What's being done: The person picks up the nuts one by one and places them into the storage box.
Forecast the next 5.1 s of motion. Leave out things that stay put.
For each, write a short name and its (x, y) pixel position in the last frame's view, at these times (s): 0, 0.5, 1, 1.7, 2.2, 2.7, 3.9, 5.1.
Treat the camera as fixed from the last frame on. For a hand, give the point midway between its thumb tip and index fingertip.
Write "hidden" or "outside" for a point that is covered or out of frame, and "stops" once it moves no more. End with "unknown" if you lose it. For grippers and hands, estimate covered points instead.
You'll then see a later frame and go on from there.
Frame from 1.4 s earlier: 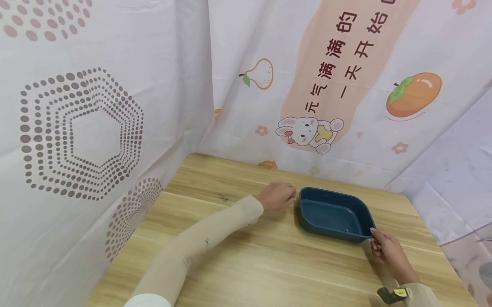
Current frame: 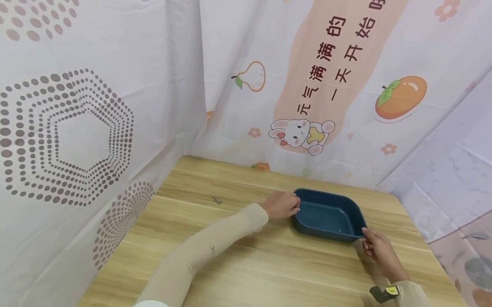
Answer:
left hand: (298, 212) (297, 211) (282, 206) (240, 199) (222, 198) (210, 199) (209, 202) (206, 201)

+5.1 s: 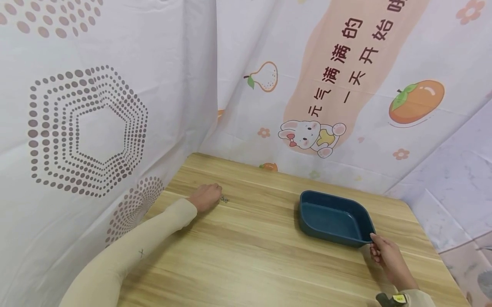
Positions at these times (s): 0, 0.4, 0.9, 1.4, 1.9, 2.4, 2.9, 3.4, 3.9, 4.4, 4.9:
small metal fastener: hidden hidden hidden (217, 197) (218, 196) (221, 195) (224, 193) (226, 193) (231, 193) (236, 193) (240, 193)
left hand: (214, 198) (213, 200) (212, 201) (212, 201) (215, 199) (216, 196) (217, 196) (223, 196) (227, 196) (233, 198) (235, 197)

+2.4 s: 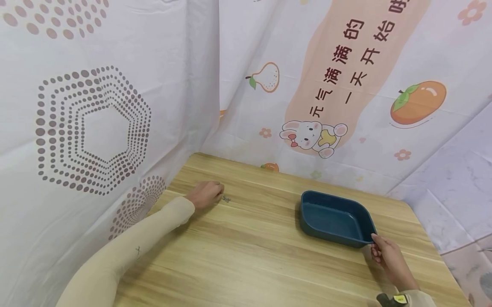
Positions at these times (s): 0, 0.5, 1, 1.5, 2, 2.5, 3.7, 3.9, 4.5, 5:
small metal fastener: (223, 194) (225, 193) (228, 192) (233, 192) (237, 193) (241, 193) (252, 193) (254, 193) (258, 194) (263, 195)
left hand: (218, 196) (219, 195) (224, 195) (229, 196) (234, 197) (236, 197) (248, 197) (249, 197) (255, 197) (259, 197)

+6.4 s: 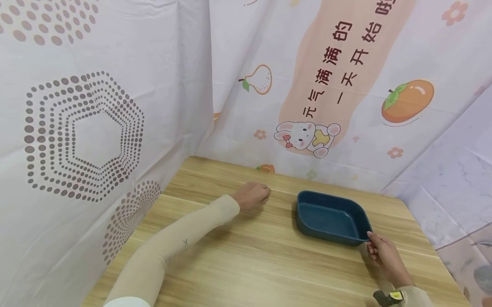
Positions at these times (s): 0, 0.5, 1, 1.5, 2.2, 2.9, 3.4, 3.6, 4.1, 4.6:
small metal fastener: (269, 197) (272, 197) (275, 197) (278, 197) (285, 199) (294, 202) (299, 204) (303, 205) (305, 209) (304, 209)
left hand: (264, 199) (267, 199) (271, 200) (273, 201) (282, 202) (291, 204) (297, 206) (300, 208) (304, 212) (302, 212)

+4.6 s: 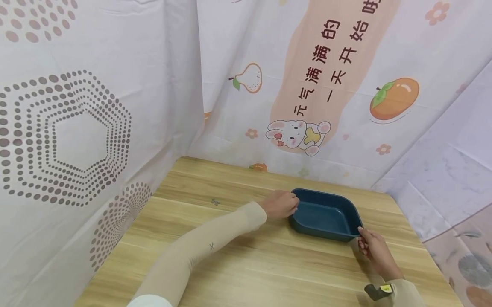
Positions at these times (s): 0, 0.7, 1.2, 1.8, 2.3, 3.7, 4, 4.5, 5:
small metal fastener: (297, 207) (345, 228) stops
left hand: (295, 210) (294, 210) (290, 208) (270, 203) (254, 203) (213, 205) (211, 205) stops

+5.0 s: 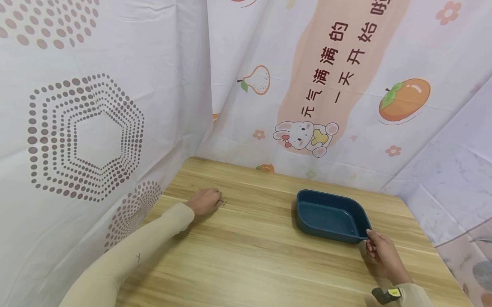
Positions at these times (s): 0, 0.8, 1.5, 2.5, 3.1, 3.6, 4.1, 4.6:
small metal fastener: hidden hidden (221, 199) (222, 197) (225, 195) (229, 194) (232, 193) (236, 193)
left hand: (216, 204) (216, 204) (216, 204) (217, 203) (221, 199) (225, 198) (228, 197) (233, 196)

